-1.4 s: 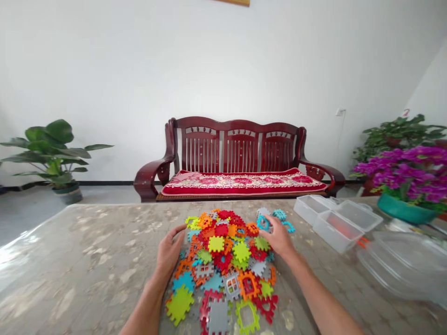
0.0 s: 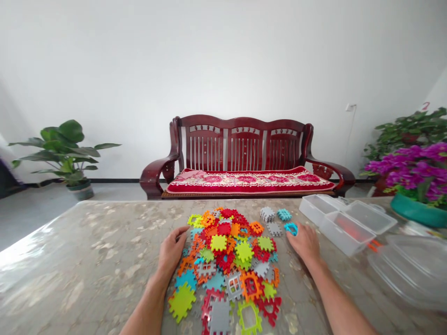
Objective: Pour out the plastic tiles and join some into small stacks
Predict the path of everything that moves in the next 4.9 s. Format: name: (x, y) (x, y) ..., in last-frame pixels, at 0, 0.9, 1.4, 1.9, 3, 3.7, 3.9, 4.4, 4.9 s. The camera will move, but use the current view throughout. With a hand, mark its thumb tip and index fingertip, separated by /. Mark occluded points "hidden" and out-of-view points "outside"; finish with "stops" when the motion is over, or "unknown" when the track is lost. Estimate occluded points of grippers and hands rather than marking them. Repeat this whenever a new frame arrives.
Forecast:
pale blue solid tile: hidden hidden (188, 222) (211, 227) (286, 211) stops
left hand: (186, 233)/(189, 229) (190, 236)/(191, 232) (183, 223)/(180, 225) (205, 228)/(200, 231) (176, 231)/(177, 228) (182, 233)/(183, 231) (183, 234)/(185, 232) (184, 247)/(189, 240) (186, 246)/(191, 242)
right hand: (290, 231)/(295, 227) (295, 231)/(294, 223) (287, 229)/(283, 219) (212, 245)/(217, 219) (289, 214)/(293, 206) (277, 234)/(273, 225) (275, 243)/(272, 235) (276, 245)/(269, 234) (273, 245)/(271, 238)

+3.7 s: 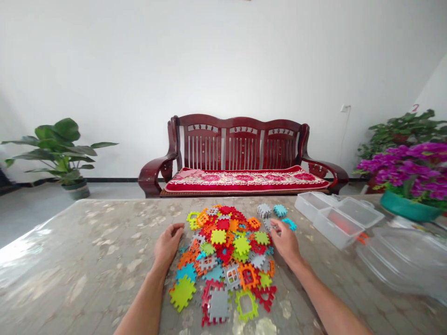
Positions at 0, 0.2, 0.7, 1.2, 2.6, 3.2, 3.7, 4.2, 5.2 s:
pale blue cut-out tile: hidden hidden hidden hidden hidden hidden (265, 240) (264, 237) (275, 218)
left hand: (181, 229)/(183, 227) (182, 230)/(185, 228) (184, 242)/(189, 236) (185, 241)/(191, 237) (184, 237)/(188, 236) stops
right hand: (273, 229)/(269, 221) (271, 237)/(268, 231) (272, 239)/(266, 229) (269, 239)/(267, 233) (270, 244)/(266, 243) (271, 246)/(266, 244) (272, 242)/(265, 237) (268, 238)/(260, 235) (275, 224)/(280, 217)

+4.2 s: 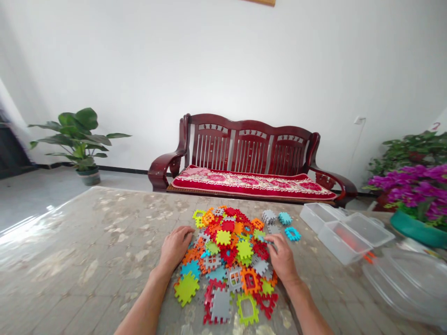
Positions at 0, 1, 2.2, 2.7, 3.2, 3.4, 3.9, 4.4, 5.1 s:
pale blue cut-out tile: (270, 244) (281, 225) (285, 218) stops
gray solid tile: (221, 304) (221, 304) (221, 304) (220, 305) (220, 258) (220, 244) (227, 237) stops
left hand: (189, 234)/(194, 233) (189, 234)/(194, 233) (190, 235)/(194, 234) (189, 234)/(194, 231) (191, 231)/(195, 229) (196, 233)/(201, 227) (193, 233)/(198, 227) (184, 232)/(193, 227) (178, 234)/(186, 229)
right hand: (273, 245)/(265, 241) (280, 232)/(286, 225) (255, 239)/(253, 232) outside/(208, 272) (217, 273)/(210, 262) (220, 249)/(213, 245) (227, 248)/(224, 234) (224, 254)/(217, 246) (192, 277)/(183, 266)

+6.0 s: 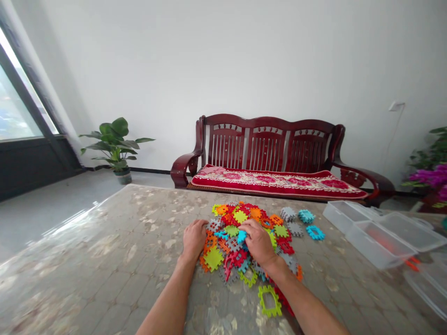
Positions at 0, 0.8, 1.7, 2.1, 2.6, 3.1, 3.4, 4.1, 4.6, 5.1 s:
bright blue solid tile: (242, 237) (243, 239) (313, 226) (313, 229) stops
right hand: (250, 236)/(236, 229) (246, 245)/(240, 230) (314, 232)/(310, 220) (313, 234)/(315, 221) (314, 231)/(318, 224) (315, 229)/(317, 223) (269, 242)/(259, 228) (250, 240)/(239, 236) (260, 214)/(260, 204) (251, 240)/(240, 233)

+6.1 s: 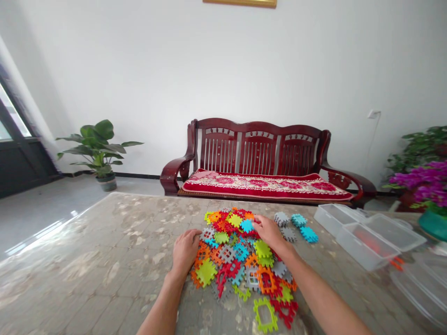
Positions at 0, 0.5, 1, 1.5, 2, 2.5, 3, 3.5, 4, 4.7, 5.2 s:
bright blue solid tile: (247, 225) (245, 225) (277, 219) (308, 230) (310, 231) (312, 235) stops
bright blue cut-out tile: (240, 251) (240, 251) (240, 251) (240, 251) (240, 251) (240, 251) (240, 252) (239, 251) (245, 242) (259, 240) (260, 239)
right hand: (254, 222)/(251, 220) (244, 230)/(248, 218) (277, 226)/(278, 213) (307, 233)/(315, 223) (309, 236)/(317, 227) (290, 236)/(287, 227) (246, 255)/(236, 248) (247, 255)/(237, 249) (250, 242)/(248, 244) (263, 246)/(261, 229) (264, 243)/(263, 228)

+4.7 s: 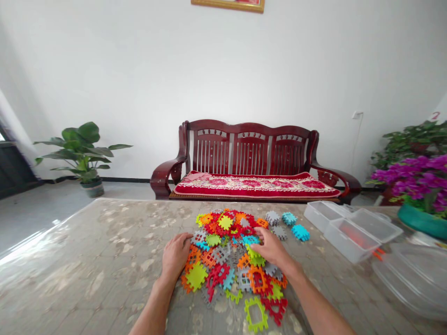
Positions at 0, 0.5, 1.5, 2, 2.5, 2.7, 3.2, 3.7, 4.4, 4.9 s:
bright blue cut-out tile: (250, 240) (251, 240) (299, 229) stops
pale blue solid tile: (229, 278) (229, 278) (229, 278) (229, 278) (229, 278) (229, 278) (229, 278) (229, 278) (230, 252) (268, 235)
right hand: (254, 246)/(252, 229) (255, 243)/(255, 228) (299, 233)/(306, 224) (300, 231)/(306, 223) (220, 250)/(215, 244) (207, 252)/(207, 244) (217, 242)/(215, 243) (233, 270)/(236, 263) (238, 249)/(233, 246) (273, 238)/(270, 231)

